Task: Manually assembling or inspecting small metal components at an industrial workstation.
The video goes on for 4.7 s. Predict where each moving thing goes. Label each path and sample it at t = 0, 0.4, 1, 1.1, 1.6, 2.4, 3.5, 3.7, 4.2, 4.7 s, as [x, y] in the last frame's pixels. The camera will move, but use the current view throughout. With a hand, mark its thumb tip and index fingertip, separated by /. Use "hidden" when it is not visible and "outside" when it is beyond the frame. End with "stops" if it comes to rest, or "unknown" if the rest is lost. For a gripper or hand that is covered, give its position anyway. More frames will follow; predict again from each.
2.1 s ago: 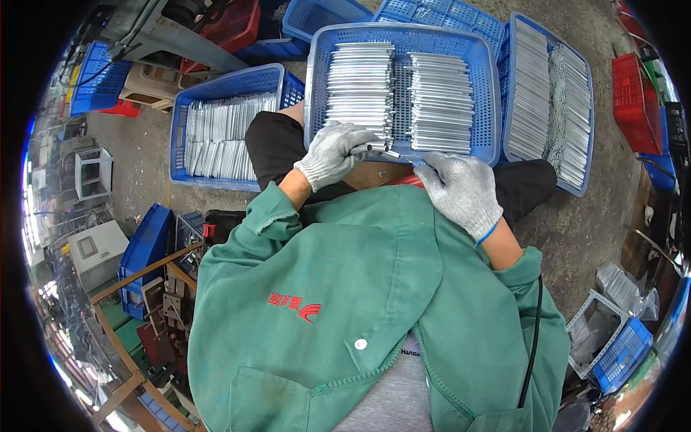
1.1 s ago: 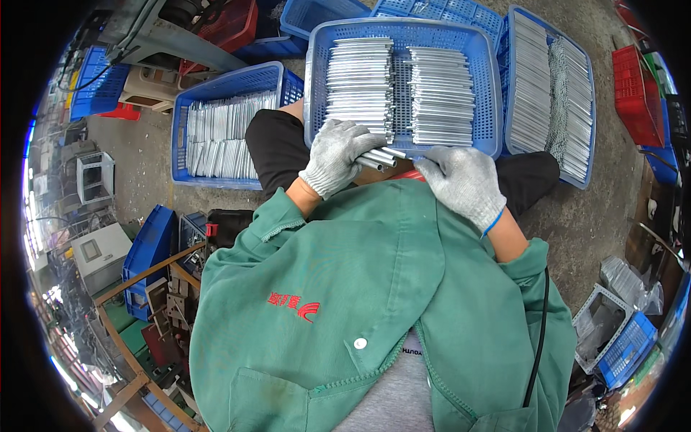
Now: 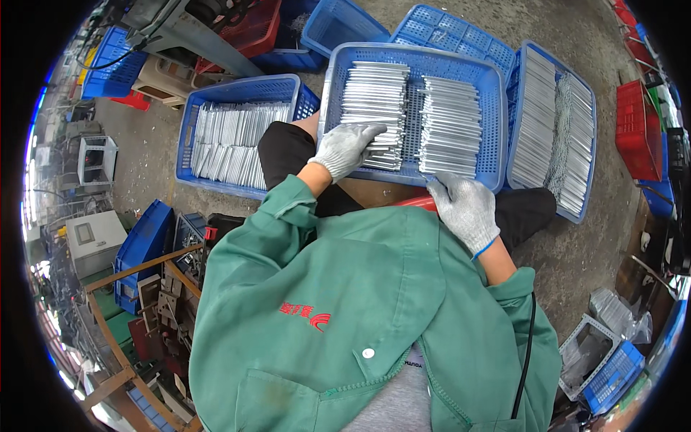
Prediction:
blue-handled deburring tool: [432, 179] [425, 181] [422, 183] [426, 180] [425, 179] [426, 183] [417, 189] [421, 183] [422, 181] [421, 172]
bunch of silver metal tubes: [371, 141] [375, 165] [376, 179] [376, 179] [375, 180] [367, 137] [374, 174] [374, 177] [373, 179] [372, 158]
left hand: [364, 148]/[377, 134] [375, 169]/[389, 158] [389, 179]/[399, 165] [390, 178]/[400, 165] [392, 178]/[396, 164] [368, 139]/[374, 129] [392, 180]/[394, 167] [394, 180]/[394, 166] [392, 180]/[393, 167] [383, 161]/[385, 148]
right hand: [435, 187]/[440, 182] [430, 190]/[435, 181] [430, 192]/[433, 189] [433, 187]/[436, 185] [430, 186]/[434, 184] [428, 188]/[435, 185] [425, 194]/[427, 188] [427, 191]/[431, 188] [425, 188]/[430, 191] [420, 180]/[425, 181]

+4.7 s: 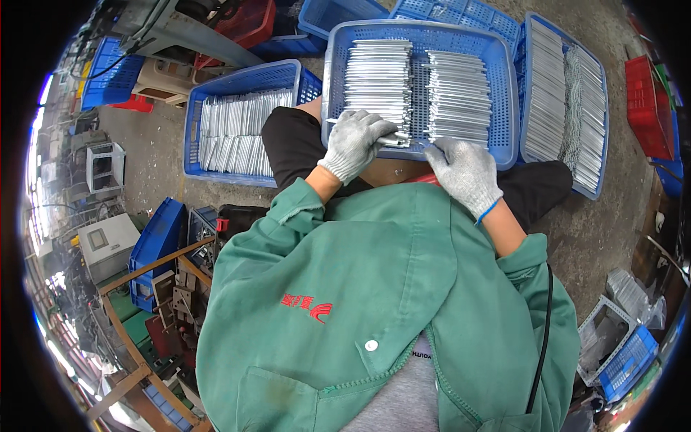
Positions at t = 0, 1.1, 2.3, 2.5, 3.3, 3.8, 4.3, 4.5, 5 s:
blue-handled deburring tool: [430, 147] [428, 161] [423, 164] [428, 154] [442, 167] [440, 168] [441, 170] [440, 169] hidden
left hand: [389, 138]/[391, 125] [397, 161]/[400, 149] [401, 160]/[405, 147] [398, 150]/[402, 138] [372, 142]/[383, 105] [377, 100]/[384, 67] [446, 88]/[429, 57] [448, 81]/[423, 62] [465, 89]/[453, 61]
right hand: [429, 156]/[435, 157] [434, 167]/[437, 161] [430, 170]/[435, 167] [429, 161]/[433, 161] [441, 168]/[446, 172] [442, 171]/[446, 176] stops

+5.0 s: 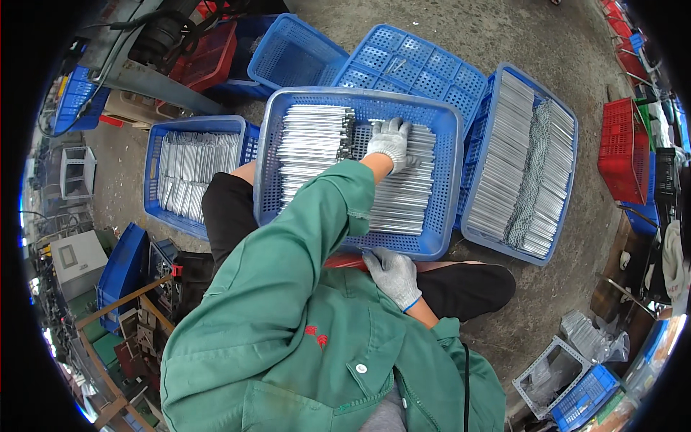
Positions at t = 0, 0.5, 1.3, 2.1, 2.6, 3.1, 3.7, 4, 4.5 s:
blue-handled deburring tool: hidden hidden hidden [345, 284] [345, 287] [341, 285] [349, 270] [354, 268] [361, 266]
bunch of silver metal tubes: [403, 138] [408, 162] [339, 236] [290, 259] [293, 278] [290, 280] [294, 255] [300, 183] [299, 200]
left hand: [412, 157]/[405, 124] [411, 175]/[409, 154] [351, 244]/[366, 231] [286, 265]/[294, 252] [293, 276]/[298, 263] [295, 277]/[297, 263] [287, 255]/[298, 241] [283, 189]/[296, 176] [293, 208]/[301, 189]
right hand: [366, 258]/[370, 257] [367, 254]/[372, 255] [345, 274]/[357, 270] [349, 292]/[357, 285] [350, 292]/[359, 288] [349, 291]/[357, 288] [345, 279]/[356, 274] [346, 263]/[359, 267] [359, 273]/[371, 269]

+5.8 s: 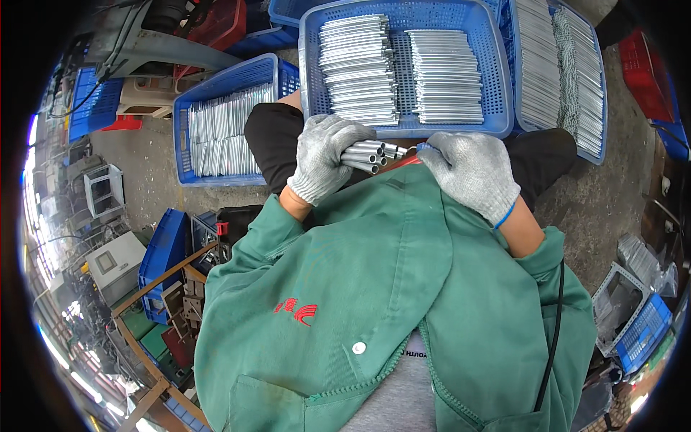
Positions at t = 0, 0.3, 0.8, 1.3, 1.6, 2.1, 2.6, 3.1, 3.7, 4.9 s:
blue-handled deburring tool: [423, 148] [419, 156] [416, 149] [435, 136] [436, 131] [423, 143] [424, 144] [423, 142] [426, 134] [423, 145]
bunch of silver metal tubes: [362, 153] [360, 154] [359, 148] [357, 105] [355, 109] [360, 136] [364, 144] [361, 143] [358, 109] [359, 137]
left hand: [361, 154]/[371, 137] [359, 155]/[369, 137] [358, 150]/[368, 131] [353, 111]/[354, 98] [359, 120]/[356, 108] [367, 145]/[367, 126] [370, 147]/[374, 130] [367, 150]/[373, 133] [359, 120]/[364, 105] [365, 146]/[370, 133]
right hand: [429, 155]/[440, 156] [426, 161]/[436, 162] [421, 156]/[429, 157] [437, 139]/[442, 128] [438, 138]/[441, 131] [434, 148]/[436, 141] [434, 150]/[438, 152] [431, 150]/[434, 146] [432, 139]/[437, 136] [432, 150]/[437, 148]

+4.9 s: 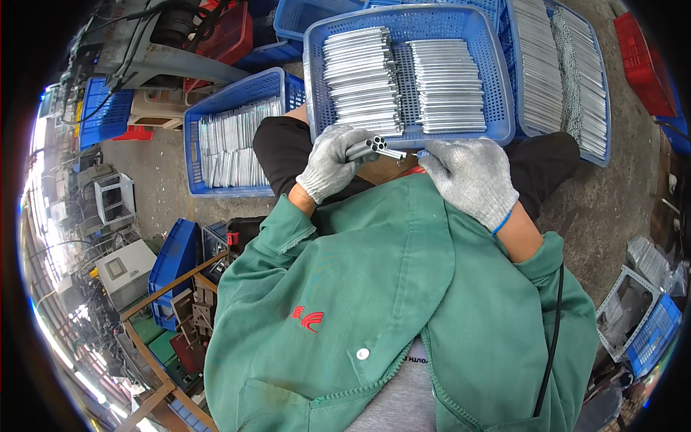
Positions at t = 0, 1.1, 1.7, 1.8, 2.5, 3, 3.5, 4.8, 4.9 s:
blue-handled deburring tool: [424, 154] [426, 151] [431, 146] [434, 149] [432, 146] [430, 152] [429, 154] [432, 137] [429, 138]
bunch of silver metal tubes: [364, 148] [365, 160] [365, 112] [367, 111] [367, 132] [376, 148] [376, 153] [369, 118] [368, 124]
left hand: [370, 158]/[374, 145] [370, 161]/[380, 149] [360, 120]/[365, 106] [359, 116]/[363, 103] [376, 141]/[379, 136] [382, 151]/[386, 134] [381, 155]/[386, 137] [364, 126]/[373, 111] [366, 131]/[375, 115]
right hand: [433, 159]/[439, 157] [436, 159]/[440, 159] [436, 151]/[440, 145] [438, 152]/[441, 145] [438, 151]/[441, 142] [440, 154]/[441, 146] [437, 154]/[440, 148] [438, 144]/[444, 139] [436, 144]/[442, 138]

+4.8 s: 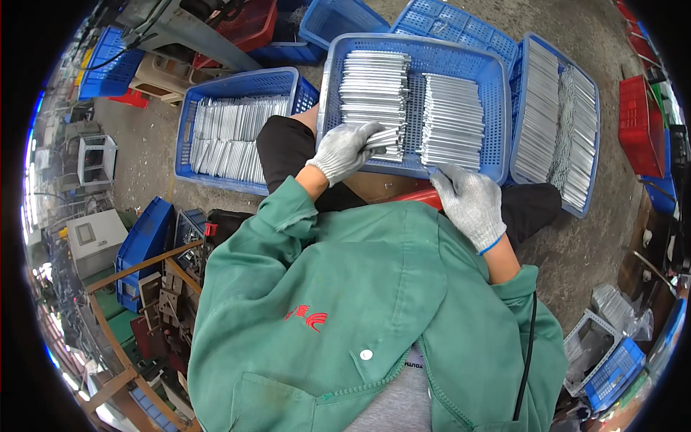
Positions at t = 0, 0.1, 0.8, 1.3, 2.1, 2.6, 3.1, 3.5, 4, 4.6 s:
blue-handled deburring tool: [434, 171] [433, 172] [432, 180] [430, 179] [419, 182] [431, 172] [434, 168] [433, 174] stops
bunch of silver metal tubes: [376, 139] [375, 146] [378, 177] [377, 188] [374, 186] [372, 129] [375, 148] [375, 164] [377, 178] [375, 179]
left hand: [369, 146]/[381, 134] [371, 152]/[383, 139] [382, 180]/[396, 164] [388, 187]/[400, 166] [384, 184]/[394, 165] [363, 133]/[374, 120] [373, 152]/[387, 136] [382, 172]/[394, 155] [389, 175]/[396, 159] [388, 176]/[396, 162]
right hand: [439, 178]/[445, 174] [438, 178]/[444, 173] [434, 184]/[445, 191] [436, 188]/[441, 186] [425, 190]/[429, 188] [435, 179]/[440, 174] [439, 176]/[444, 169] [438, 179]/[444, 176] stops

